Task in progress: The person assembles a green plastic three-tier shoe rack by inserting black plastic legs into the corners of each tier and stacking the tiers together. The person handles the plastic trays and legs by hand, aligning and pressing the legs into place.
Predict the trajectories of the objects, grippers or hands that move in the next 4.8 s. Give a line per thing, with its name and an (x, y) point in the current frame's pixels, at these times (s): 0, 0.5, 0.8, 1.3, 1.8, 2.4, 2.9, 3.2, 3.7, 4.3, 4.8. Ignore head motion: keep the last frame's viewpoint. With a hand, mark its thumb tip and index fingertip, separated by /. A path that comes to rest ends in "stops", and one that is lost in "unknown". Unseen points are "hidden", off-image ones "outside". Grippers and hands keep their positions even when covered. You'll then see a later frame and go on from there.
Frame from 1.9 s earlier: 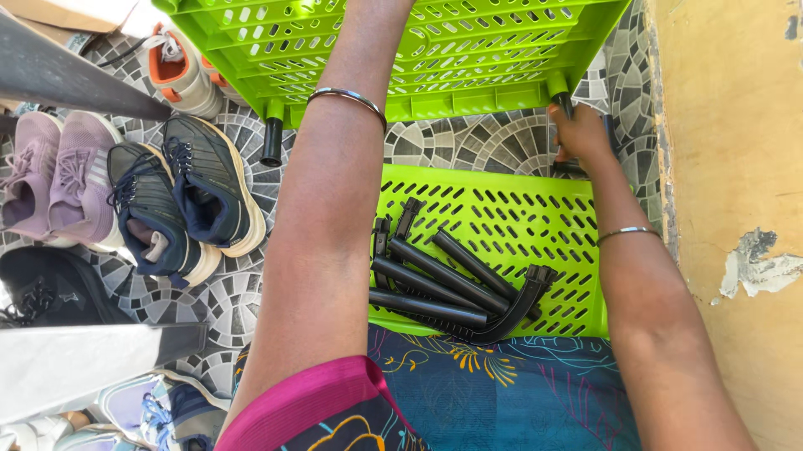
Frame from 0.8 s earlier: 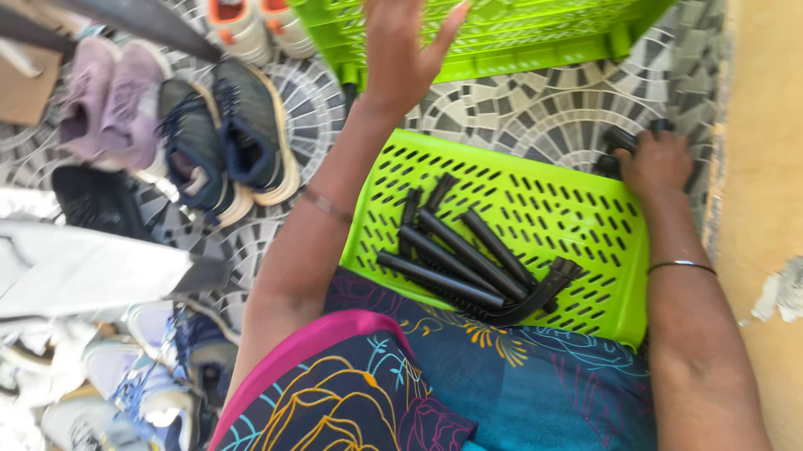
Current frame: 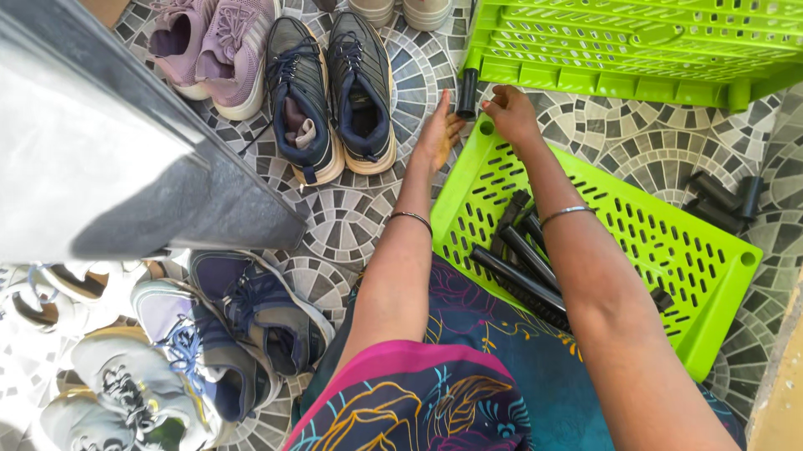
green two-tier plastic rack: (627, 44) (658, 35) (669, 62) (664, 78) (667, 97) (640, 71) (607, 72) (620, 80) (557, 202) stops
short black plastic leg: (468, 94) (534, 121) (552, 182) (562, 192) (640, 201) (779, 202) hidden hidden hidden hidden hidden
bunch of short black plastic legs: (725, 213) (725, 213) (725, 213) (725, 213) (725, 213) (725, 213) (749, 189) (727, 191) outside (767, 378) (743, 372)
left hand: (442, 91)/(449, 105) (513, 75)/(477, 53) (555, 122)/(531, 101) (548, 134)/(528, 105) (514, 117)/(504, 110) (519, 120)/(494, 95) (525, 122)/(479, 94) (530, 120)/(484, 91) (631, 323)/(665, 271) (557, 332)/(554, 309) (503, 316)/(498, 303)
right hand: (484, 105)/(495, 92) (521, 112)/(517, 115) (535, 181)/(539, 179) (552, 182)/(552, 181) (623, 219)/(648, 196) (713, 233)/(737, 203) (700, 213)/(741, 194) (693, 215)/(730, 189) (768, 257)/outside (709, 333)/(741, 331) (690, 334)/(727, 321)

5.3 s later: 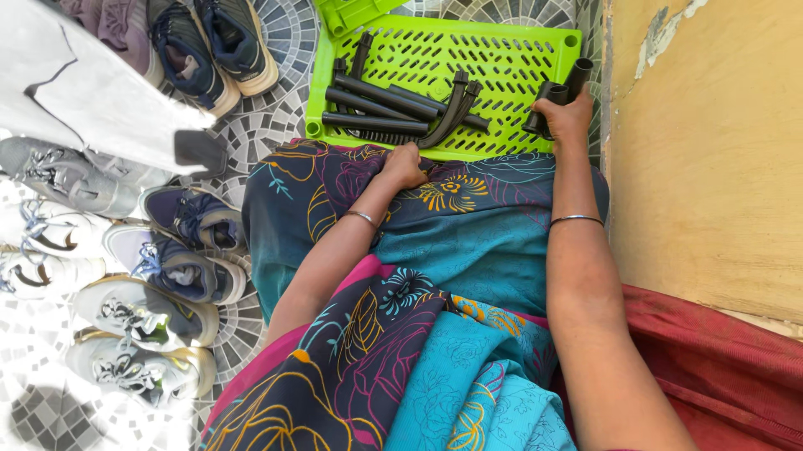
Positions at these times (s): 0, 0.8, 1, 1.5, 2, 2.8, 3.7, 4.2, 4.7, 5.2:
bunch of short black plastic legs: (557, 95) (543, 107) (539, 107) (527, 105) (525, 103) (536, 118) (532, 127) (530, 129) (531, 133) (539, 139)
left hand: (421, 176)/(414, 161) (427, 162)/(429, 153) (462, 150)/(469, 138) (478, 140)/(476, 128) (476, 141)/(475, 137) (495, 134)/(508, 112) (508, 149)/(499, 104) (514, 149)/(495, 103) (511, 176)/(479, 187) (475, 166)/(457, 170)
right hand: (535, 104)/(558, 81) (526, 126)/(556, 102) (523, 128)/(553, 105) (506, 128)/(551, 101) (509, 117)/(540, 95) (542, 110)/(560, 108) (548, 121)/(567, 109) (543, 115)/(558, 103) (544, 110)/(555, 103) (474, 236)/(479, 211)

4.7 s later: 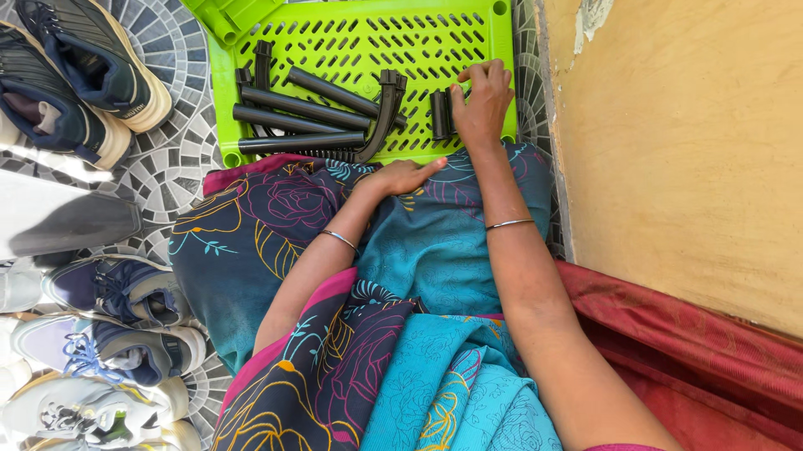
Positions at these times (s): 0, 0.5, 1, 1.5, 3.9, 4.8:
green two-tier plastic rack: (232, 15) (232, 15) (232, 15) hidden outside outside
left hand: (440, 164)/(414, 177) (402, 160)/(388, 163) (384, 172)/(367, 170) (384, 186)/(372, 183) outside outside
right hand: (455, 90)/(464, 80) (412, 258)/(409, 233) (435, 265)/(436, 249) (443, 244)/(446, 232) unknown

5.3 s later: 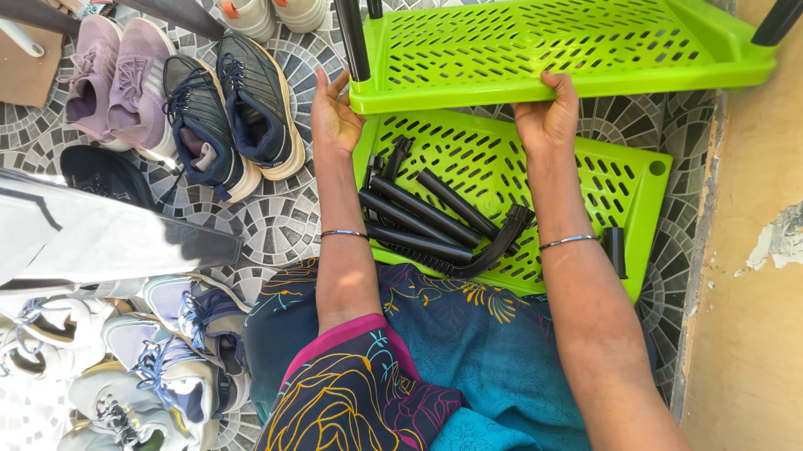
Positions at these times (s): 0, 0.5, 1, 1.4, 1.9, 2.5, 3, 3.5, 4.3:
green two-tier plastic rack: (552, 50) (529, 55) (517, 46) (510, 32) (512, 35) (512, 35) (513, 42) (506, 33) (508, 37)
left hand: (326, 74)/(351, 73) (340, 82)/(344, 76) (336, 83)/(358, 100) (359, 51)/(307, 15) (360, 30)/(346, 33) (358, 30)/(344, 41) (346, 29)/(338, 33) outside (730, 78)/(760, 55)
right hand: (545, 77)/(548, 61) (520, 160)/(521, 149) (410, 93)/(417, 31) (368, 30)/outside (310, 20)/outside (318, 22)/outside (428, 44)/outside unknown

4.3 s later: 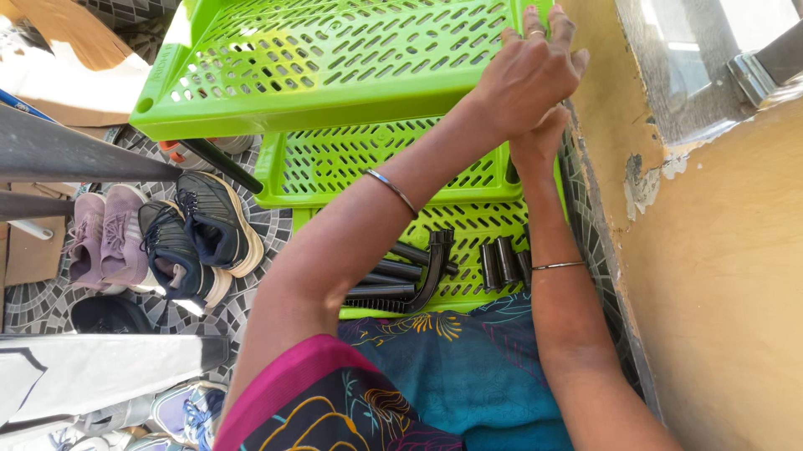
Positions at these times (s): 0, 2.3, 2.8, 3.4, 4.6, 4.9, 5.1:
green two-tier plastic rack: (370, 106) (351, 93) (352, 102) (360, 111) (387, 132) (399, 127) (361, 127)
left hand: (550, 76)/(561, 51) (590, 8)/(533, 9) (412, 59)/(355, 27) (247, 186)/(213, 178) (240, 180)/(263, 206) (249, 178)/(272, 203) (258, 173)/(279, 191)
right hand: (507, 98)/(516, 97) (487, 124)/(501, 117) (493, 140)/(504, 122) (509, 122)/(523, 98) (476, 132)/(489, 105) (470, 130)/(485, 107) (460, 132)/(481, 102)

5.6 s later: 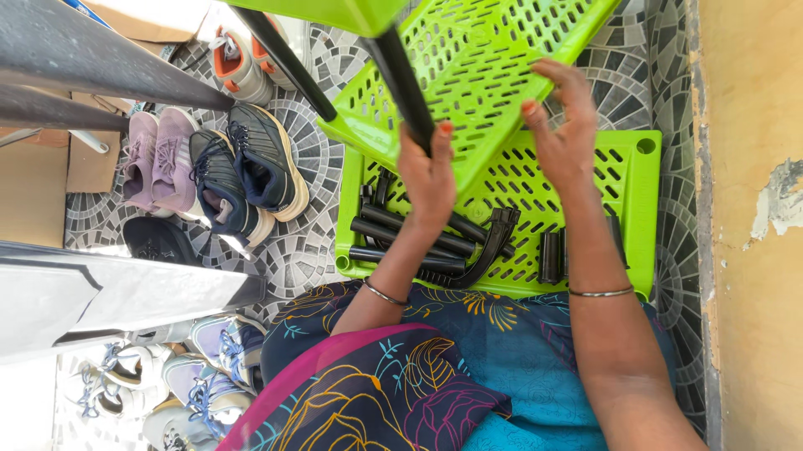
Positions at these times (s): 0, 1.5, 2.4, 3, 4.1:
green two-tier plastic rack: (470, 69) (473, 19) (472, 27) (459, 21) (476, 61)
left hand: (447, 128)/(437, 125) (596, 83)/(565, 20) (577, 156)/(571, 138) (554, 162)/(563, 154) (381, 127)/(324, 92)
right hand: (521, 106)/(538, 69) (505, 113)/(526, 79) (537, 114)/(546, 79) (498, 163)/(505, 133) (535, 129)/(560, 124)

